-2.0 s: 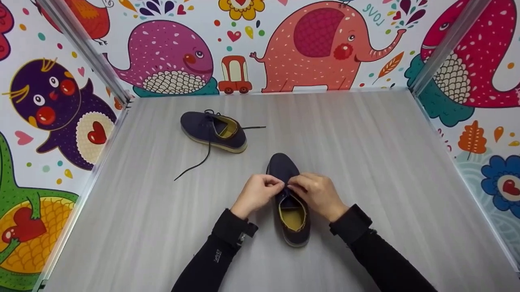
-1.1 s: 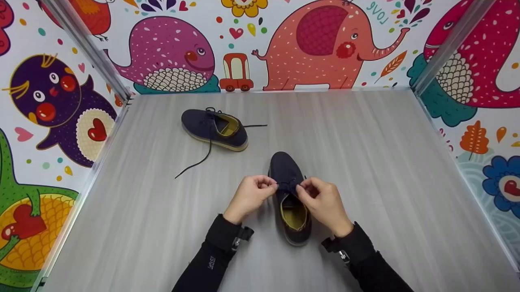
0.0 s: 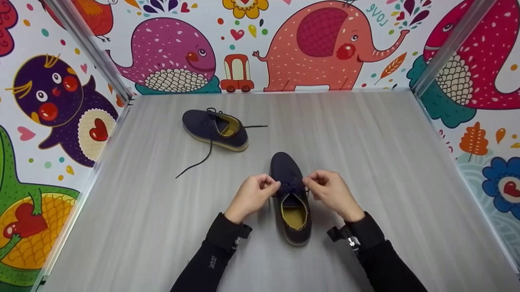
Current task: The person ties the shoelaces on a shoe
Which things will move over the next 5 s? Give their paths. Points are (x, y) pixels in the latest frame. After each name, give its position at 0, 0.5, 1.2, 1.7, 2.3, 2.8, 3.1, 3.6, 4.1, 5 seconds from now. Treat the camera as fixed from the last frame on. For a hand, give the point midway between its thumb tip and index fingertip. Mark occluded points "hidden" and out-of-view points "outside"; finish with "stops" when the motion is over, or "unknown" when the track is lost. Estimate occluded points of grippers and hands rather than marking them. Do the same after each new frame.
left hand: (278, 191) (273, 191) (272, 192) (264, 191) (269, 192) (264, 195) (264, 195) (266, 192) (265, 193) (254, 195)
right hand: (304, 187) (308, 187) (309, 189) (310, 193) (311, 191) (317, 193) (314, 194) (316, 187) (316, 191) (318, 196)

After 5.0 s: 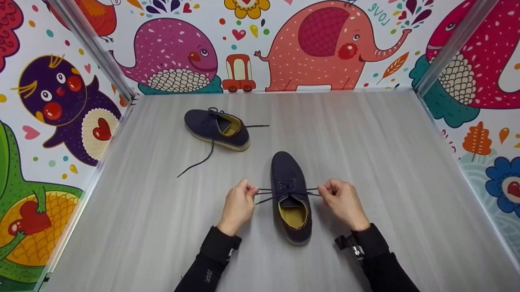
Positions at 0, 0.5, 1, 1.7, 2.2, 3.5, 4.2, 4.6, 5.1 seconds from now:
navy lace-up shoe with yellow lining: (291, 198) (292, 198) (291, 198) (292, 198) (291, 198) (297, 191) (314, 160) (317, 143) (320, 130)
left hand: (255, 194) (258, 196) (257, 195) (254, 198) (259, 199) (291, 206) (312, 172) (314, 153) (316, 139)
right hand: (319, 195) (321, 194) (323, 193) (324, 196) (322, 196) (311, 215) (326, 179) (329, 159) (331, 145)

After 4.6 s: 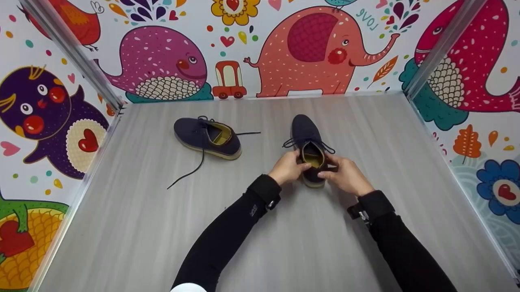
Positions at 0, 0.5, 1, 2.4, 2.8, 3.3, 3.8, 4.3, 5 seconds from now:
navy lace-up shoe with yellow lining: (309, 150) (312, 137) stops
navy lace-up shoe with yellow lining: (208, 138) (208, 138) (208, 138) (207, 139) (208, 138) (237, 139) (275, 192) (276, 207) (276, 209)
left hand: (306, 160) (308, 146) (308, 145) (203, 145) (205, 145) (224, 145) (257, 190) (264, 207) (276, 216)
right hand: (321, 166) (323, 151) (323, 150) (327, 179) (319, 185) (300, 180) (290, 195) (290, 210) (293, 209)

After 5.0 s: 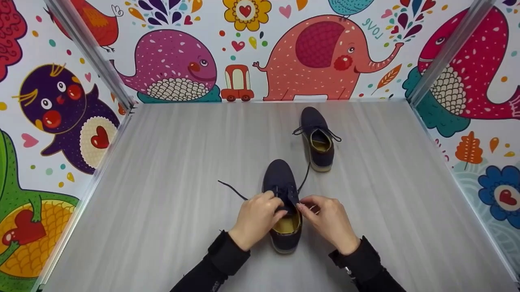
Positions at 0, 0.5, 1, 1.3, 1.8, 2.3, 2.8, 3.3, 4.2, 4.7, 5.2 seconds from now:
left hand: (282, 213) (265, 196) (264, 206) (247, 203) (223, 212) (235, 206) (262, 206) (269, 191) (270, 184) (256, 196) (267, 158)
right hand: (299, 207) (299, 195) (306, 201) (320, 202) (342, 204) (335, 203) (324, 207) (304, 209) (304, 187) (328, 192) (344, 186)

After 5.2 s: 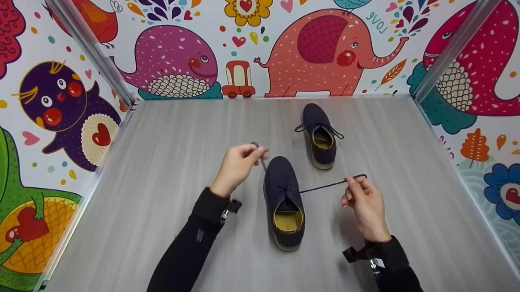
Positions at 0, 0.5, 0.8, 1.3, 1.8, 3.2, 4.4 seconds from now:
left hand: (267, 156) (319, 167) (300, 164) (284, 179) (287, 183) (271, 195) (282, 186)
right hand: (346, 184) (348, 182) (344, 180) (295, 150) (297, 176) (349, 185) (288, 196)

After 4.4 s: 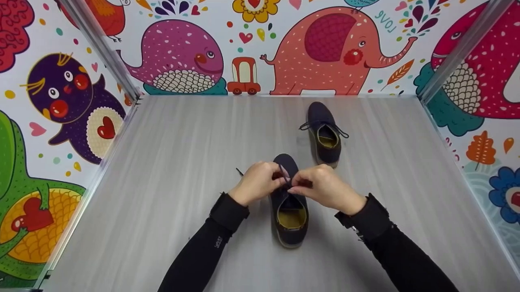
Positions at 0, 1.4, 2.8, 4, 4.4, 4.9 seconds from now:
left hand: (286, 183) (285, 182) (279, 191) (270, 192) (262, 197) (269, 190)
right hand: (292, 193) (295, 187) (316, 190) (323, 195) stops

